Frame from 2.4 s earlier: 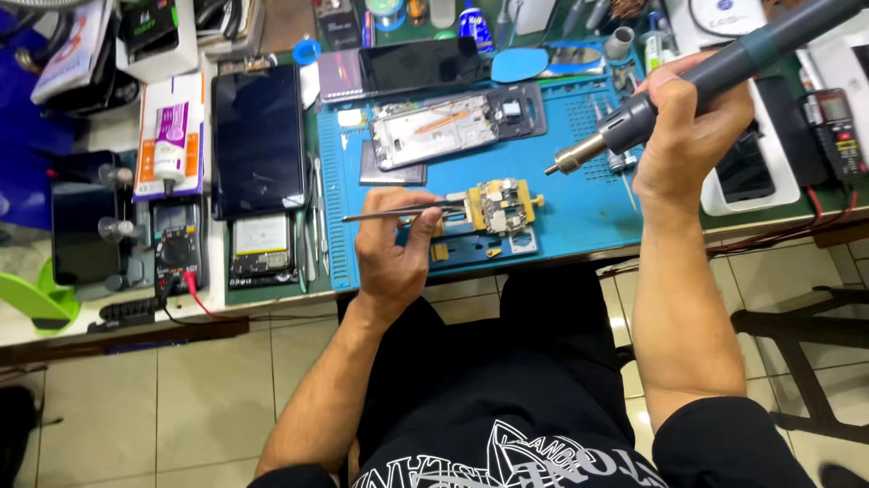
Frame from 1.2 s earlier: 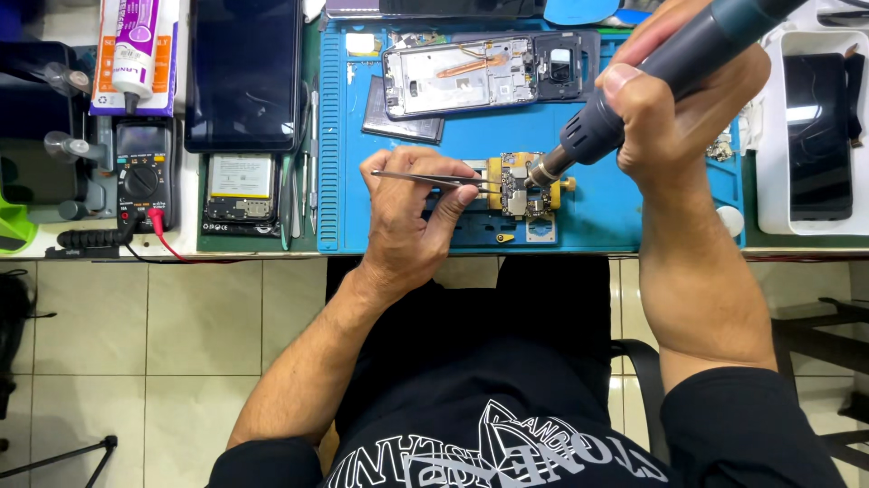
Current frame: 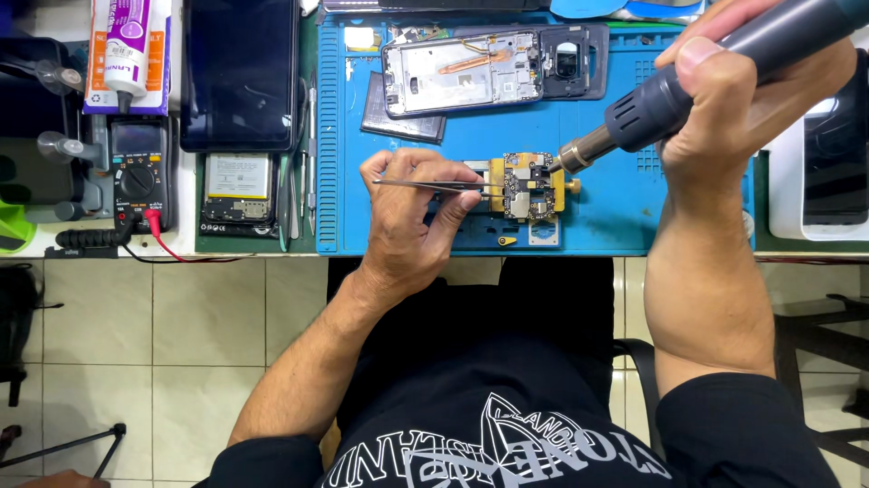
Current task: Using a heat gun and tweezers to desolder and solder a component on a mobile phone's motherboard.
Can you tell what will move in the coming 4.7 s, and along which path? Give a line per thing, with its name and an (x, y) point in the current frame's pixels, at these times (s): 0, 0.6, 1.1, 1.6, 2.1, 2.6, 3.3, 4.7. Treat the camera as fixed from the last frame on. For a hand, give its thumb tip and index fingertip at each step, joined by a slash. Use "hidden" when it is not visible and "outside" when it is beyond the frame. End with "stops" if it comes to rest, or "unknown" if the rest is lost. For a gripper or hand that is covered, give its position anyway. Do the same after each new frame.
dark grey heat gun: (722, 65) (731, 61) (733, 61) (738, 60) (742, 59) (746, 58) (744, 65) (737, 74)
right hand: (695, 46)/(706, 43) (699, 51)/(703, 45) (706, 45)/(715, 34) (724, 43)/(737, 34) (730, 39)/(766, 25) (733, 39)/(762, 23) (740, 38)/(749, 35) (730, 48)/(737, 45)

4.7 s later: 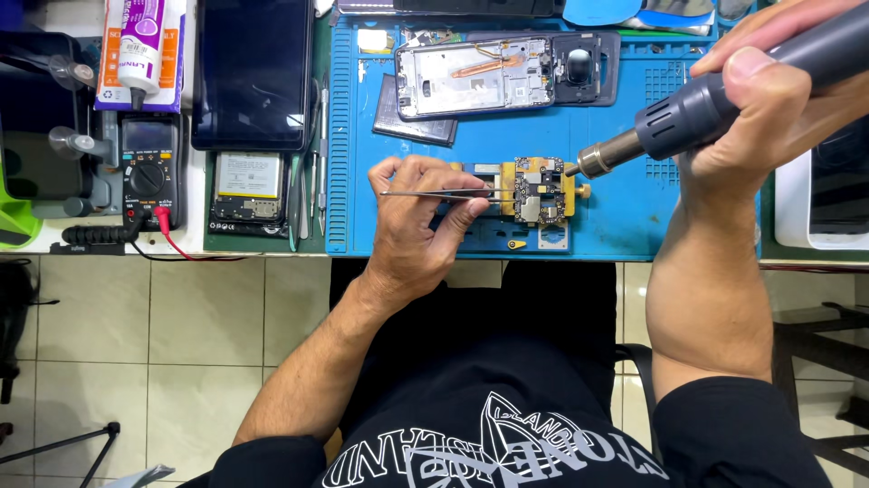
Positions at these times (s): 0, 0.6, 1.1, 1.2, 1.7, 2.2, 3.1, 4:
dark grey heat gun: (755, 83) (745, 84) (760, 74) (758, 74) (738, 82) (700, 57) (722, 64) (724, 66)
right hand: (750, 57)/(755, 54) (733, 57)/(742, 54) (730, 54)/(728, 57) (728, 54)/(730, 57) (709, 60)/(720, 56) (650, 43)/(667, 29) (655, 68)/(663, 59) (656, 71)/(665, 58)

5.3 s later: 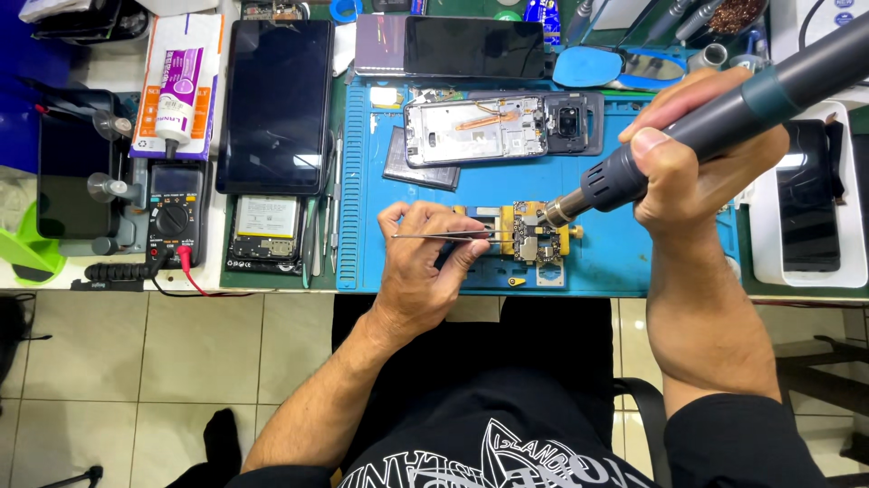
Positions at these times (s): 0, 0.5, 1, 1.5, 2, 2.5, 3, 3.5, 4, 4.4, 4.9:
dark grey heat gun: (695, 137) (696, 135) (697, 136) (698, 135) (698, 134) (701, 133) (704, 135) (713, 129) stops
right hand: (647, 131)/(655, 121) (648, 129)/(655, 119) (649, 127)/(656, 117) (649, 130)/(659, 120) (650, 130)/(662, 119) (650, 128)/(660, 118) (652, 129)/(664, 118) (671, 121)/(679, 112) (678, 118)/(685, 111) (682, 118)/(696, 111) (686, 120)/(695, 111)

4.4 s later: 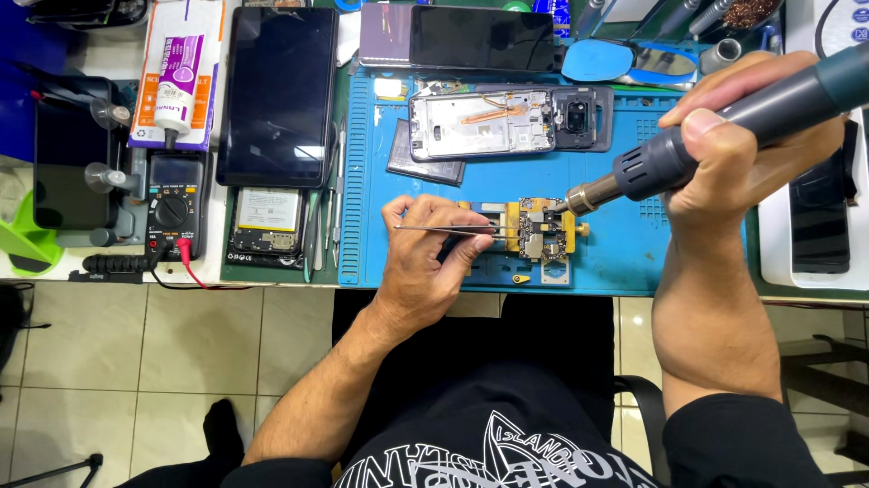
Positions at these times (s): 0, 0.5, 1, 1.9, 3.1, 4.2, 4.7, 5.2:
dark grey heat gun: (736, 125) (736, 126) (739, 127) (739, 129) (741, 130) (778, 123) (766, 124) (750, 110)
right hand: (698, 114)/(712, 106) (702, 116)/(711, 107) (708, 114)/(716, 105) (711, 115)/(719, 109) (717, 113)/(728, 113) (838, 99)/(783, 91) (824, 88)/(768, 98) (808, 72)/(749, 85)

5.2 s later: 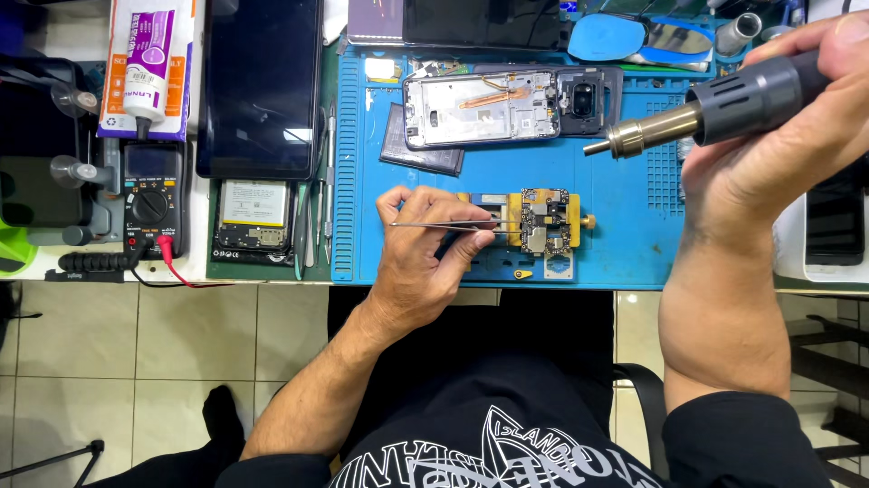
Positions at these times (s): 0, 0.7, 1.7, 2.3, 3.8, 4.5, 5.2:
dark grey heat gun: (781, 95) (753, 82) (756, 83) (762, 81) (787, 71) stops
right hand: (853, 53)/(780, 67) (829, 31)/(769, 58) (831, 38)/(773, 59) (836, 36)/(768, 67) (837, 26)/(780, 57) stops

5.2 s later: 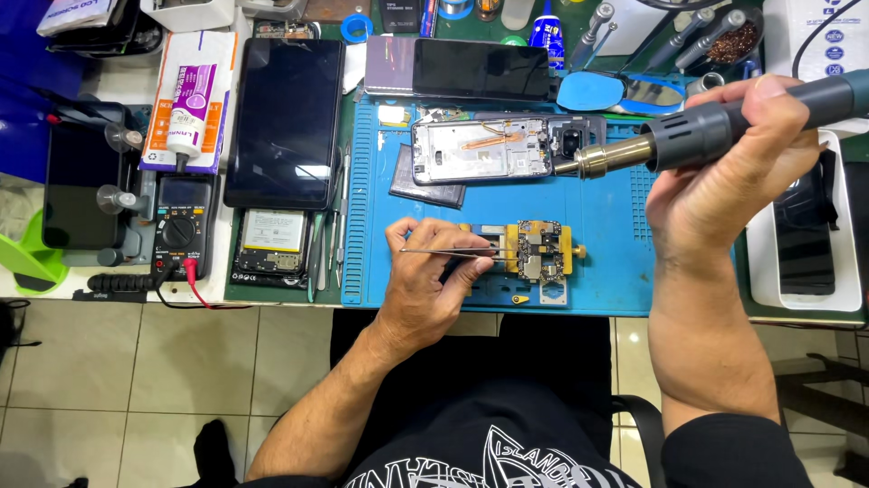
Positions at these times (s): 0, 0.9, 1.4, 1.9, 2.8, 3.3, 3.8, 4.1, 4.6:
dark grey heat gun: (735, 127) (734, 129) (733, 131) (728, 135) (683, 159) (677, 162) (659, 173) (651, 178) (643, 189)
right hand: (767, 94)/(723, 118) (761, 98)/(731, 117) (761, 97)/(734, 115) (754, 106)/(743, 108) (626, 163)/(633, 157) (620, 166)/(627, 158) (600, 174)/(614, 168) (590, 180)/(605, 171) (583, 187)/(596, 182)

